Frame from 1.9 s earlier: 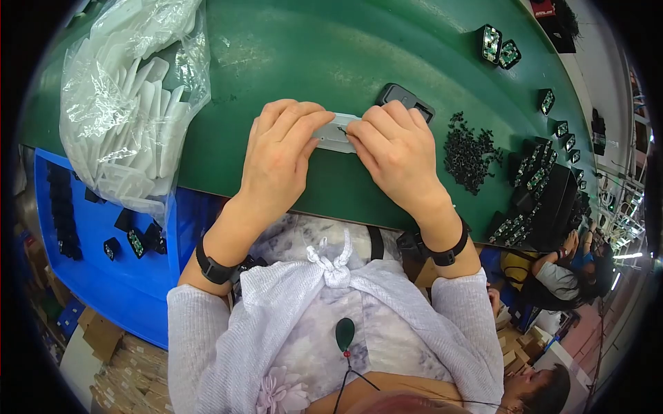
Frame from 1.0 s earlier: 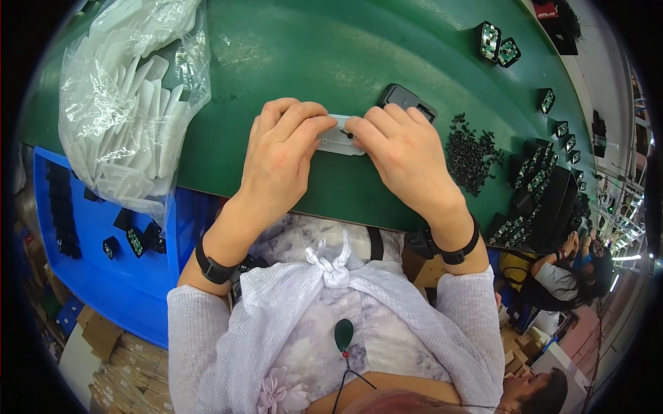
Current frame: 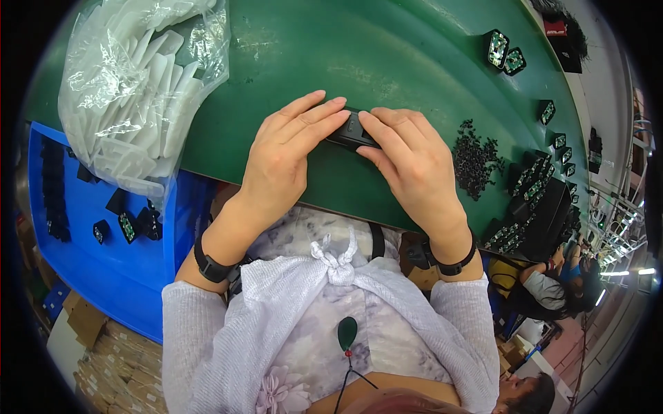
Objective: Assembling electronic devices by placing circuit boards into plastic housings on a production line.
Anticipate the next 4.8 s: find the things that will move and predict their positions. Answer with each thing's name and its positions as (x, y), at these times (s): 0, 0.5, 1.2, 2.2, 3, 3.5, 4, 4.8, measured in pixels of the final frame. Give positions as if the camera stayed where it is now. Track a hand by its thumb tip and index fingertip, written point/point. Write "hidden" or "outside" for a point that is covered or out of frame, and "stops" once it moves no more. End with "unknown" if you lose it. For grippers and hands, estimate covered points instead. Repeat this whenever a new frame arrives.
translucent white plastic cover: hidden hidden (393, 52) (399, 65) (385, 80) (377, 88) stops
black housing with circuit board: (350, 128) (356, 125) (379, 33) (396, 42) (385, 84) (446, 89) stops
black housing with circuit board: (514, 61) (514, 61) (514, 61) (514, 61) (514, 61) (514, 61) (514, 61) (389, 34)
left hand: (301, 135)/(341, 113) (320, 151)/(349, 116) (382, 70)/(369, 67) (389, 68)/(368, 58) (354, 109)/(388, 42) (355, 109)/(383, 51) (344, 111)/(369, 58) (343, 112)/(368, 60)
right hand: (369, 148)/(369, 116) (371, 144)/(369, 111) (396, 46)/(404, 16) (426, 63)/(428, 40) (386, 107)/(396, 71) (444, 110)/(460, 83) (499, 59)/(493, 31) (394, 5)/(412, 19)

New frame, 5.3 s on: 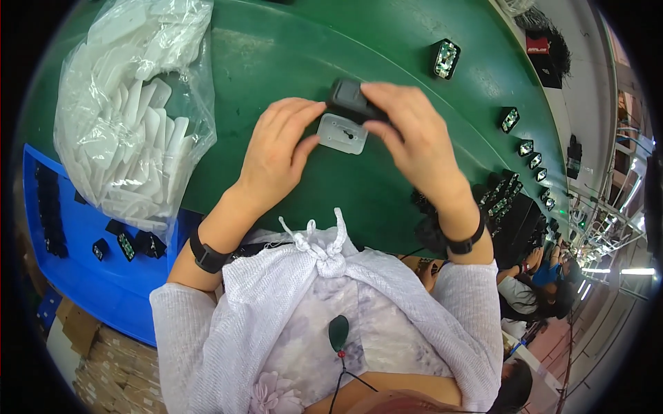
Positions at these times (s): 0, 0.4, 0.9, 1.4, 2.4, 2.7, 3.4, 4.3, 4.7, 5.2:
translucent white plastic cover: (342, 134) (348, 132) (357, 130) (366, 128) (370, 9) outside stops
black housing with circuit board: (355, 101) (341, 136) (343, 136) (355, 110) (358, 18) hidden hidden hidden hidden hidden
black housing with circuit board: (445, 58) (445, 58) (445, 58) (445, 58) (445, 58) (445, 58) (535, 170) (409, 252) (407, 258) (407, 258)
translucent white plastic cover: hidden hidden hidden hidden hidden hidden (154, 46) (364, 113) (318, 128) (335, 139)
left hand: (312, 138)/(324, 104) (302, 133)/(324, 109) (308, 148)/(336, 120) (351, 139)/(339, 127) (150, 109)/(133, 94) (126, 119)/(120, 110) (132, 49)/(132, 32) (367, 110)/(358, 97) (314, 125)/(310, 119) (329, 142)/(329, 128)
right hand: (375, 124)/(370, 88) (361, 155)/(351, 125) (363, 152)/(348, 125) (370, 135)/(374, 91) (366, 7)/outside outside (516, 156)/(538, 154) (416, 246)/(416, 253) (390, 249)/(397, 254) (449, 274)/(452, 279)

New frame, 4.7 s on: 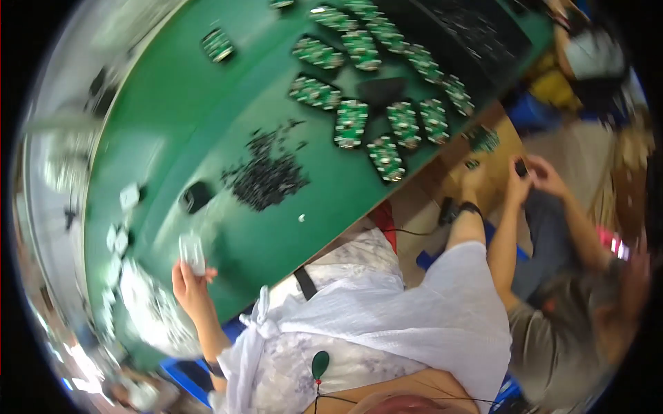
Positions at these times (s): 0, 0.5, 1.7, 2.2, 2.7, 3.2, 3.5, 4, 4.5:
black housing with circuit board: (195, 197) (195, 197) (178, 189) (172, 188) stops
translucent white plastic cover: (192, 254) (199, 249) (199, 241) (204, 243) (207, 236) (203, 225) (203, 227) (196, 237) (191, 227)
small black button pin: hidden hidden hidden hidden hidden (205, 195) (204, 210) (193, 232) (193, 237)
left hand: (180, 263)/(187, 255) (192, 259)/(195, 247) (191, 247)/(185, 243) (210, 253)/(191, 246) (207, 247)/(197, 228) (201, 228)/(197, 222) (200, 230)/(194, 223) (195, 240)/(182, 229) (193, 242)/(193, 239)
right hand: (461, 166)/(474, 161) (494, 145)/(504, 143) (192, 189)/(192, 167) (245, 147)/(239, 138) (276, 123)/(268, 114) (208, 196)/(203, 192) (208, 206)/(195, 195) (195, 231)/(196, 228) (196, 236)/(197, 233)

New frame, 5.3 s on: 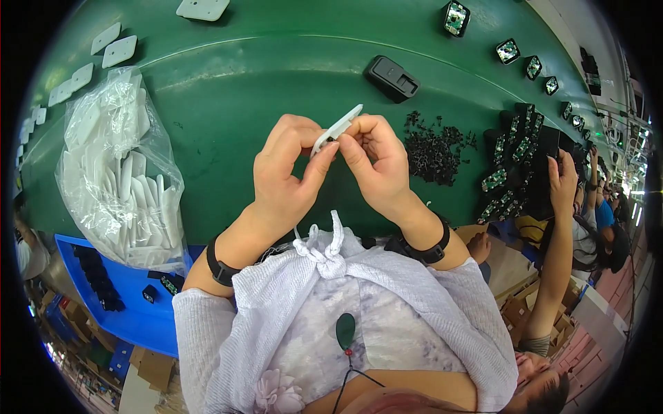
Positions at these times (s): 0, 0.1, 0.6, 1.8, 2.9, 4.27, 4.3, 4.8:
translucent white plastic cover: (337, 129) (336, 130) (337, 127) (308, 106) (272, 101) (294, 96) (297, 94) (267, 101)
small black button pin: (328, 141) (329, 142) (332, 139) (296, 103) hidden hidden hidden hidden
black housing with circuit board: (455, 18) (455, 18) (455, 18) (455, 18) (282, 87) (269, 78) (269, 77) (287, 93)
left hand: (331, 145)/(325, 139) (332, 148)/(327, 140) (331, 146)/(329, 139) (277, 98)/(283, 90) (248, 121)/(244, 78) (279, 110)/(290, 100) (279, 110)/(291, 100) (249, 113)/(275, 115)
right hand: (339, 142)/(342, 131) (339, 141)/(342, 133) (343, 140)/(349, 137) (393, 65)/(407, 48) (306, 98)/(291, 69) (290, 90)/(284, 55) (290, 90)/(284, 55) (286, 68)/(267, 64)

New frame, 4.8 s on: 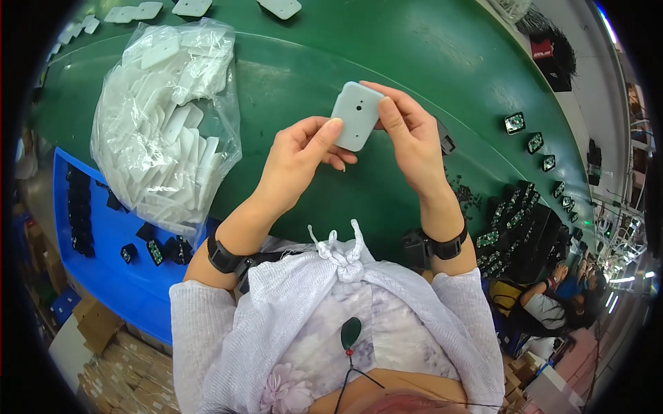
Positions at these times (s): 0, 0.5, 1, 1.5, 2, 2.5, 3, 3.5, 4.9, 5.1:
translucent white plastic cover: (355, 116) (366, 128) (356, 138) (347, 146) stops
black housing with circuit board: (379, 117) (361, 107) (351, 148) (390, 134) (377, 147) (372, 152) (369, 152) (383, 144) hidden hidden
left hand: (338, 119)/(349, 129) (349, 135)/(349, 131) (340, 163)/(346, 125) (338, 152)/(335, 115) (373, 158)/(373, 126) (368, 162)/(368, 130) (366, 164)/(364, 133) (349, 150)/(345, 110) (328, 165)/(339, 134) (329, 162)/(338, 137)
right hand: (383, 99)/(363, 87) (368, 128)/(373, 99) (356, 158)/(358, 130) (412, 135)/(397, 121) (404, 143)/(380, 134) (400, 144)/(376, 140) (398, 142)/(373, 139) (408, 142)/(393, 131) (357, 150)/(358, 147) (357, 149)/(356, 146)

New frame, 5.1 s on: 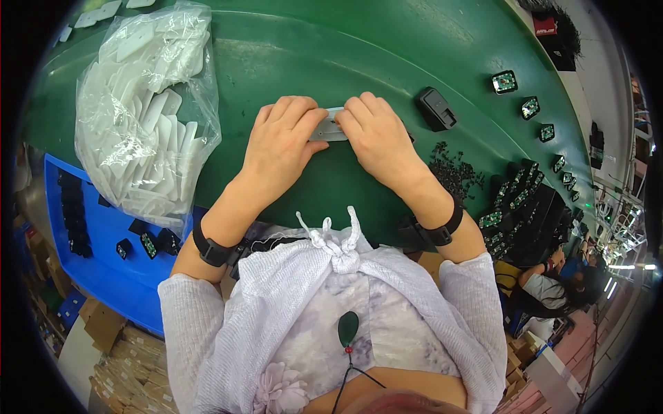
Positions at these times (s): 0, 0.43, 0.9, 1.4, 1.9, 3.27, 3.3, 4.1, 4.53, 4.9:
translucent white plastic cover: (328, 124) (335, 120) (335, 120) (335, 120) (328, 124) (325, 123) (327, 124) hidden hidden (351, 126)
small black button pin: hidden (343, 135) (345, 149) (343, 149) (337, 122) (337, 124) (337, 124) hidden hidden hidden
black housing with circuit board: hidden hidden (382, 122) (382, 122) (382, 122) (382, 122) (382, 122) (322, 125) (333, 118) (341, 107)
left hand: (317, 141)/(325, 113) (338, 125)/(332, 137) (342, 135)/(335, 153) (339, 140)/(335, 156) (314, 140)/(315, 110) (313, 141)/(317, 112) (313, 141)/(316, 112) (293, 133)/(314, 107) (316, 133)/(321, 100) (346, 138)/(335, 128)
right hand: (347, 125)/(346, 121) (355, 132)/(355, 125) (356, 157)/(357, 146) (350, 157)/(354, 150) (350, 126)/(351, 123) (381, 133)/(389, 106) (391, 137)/(405, 104) (353, 137)/(337, 112) (353, 125)/(340, 97) (359, 128)/(358, 81)

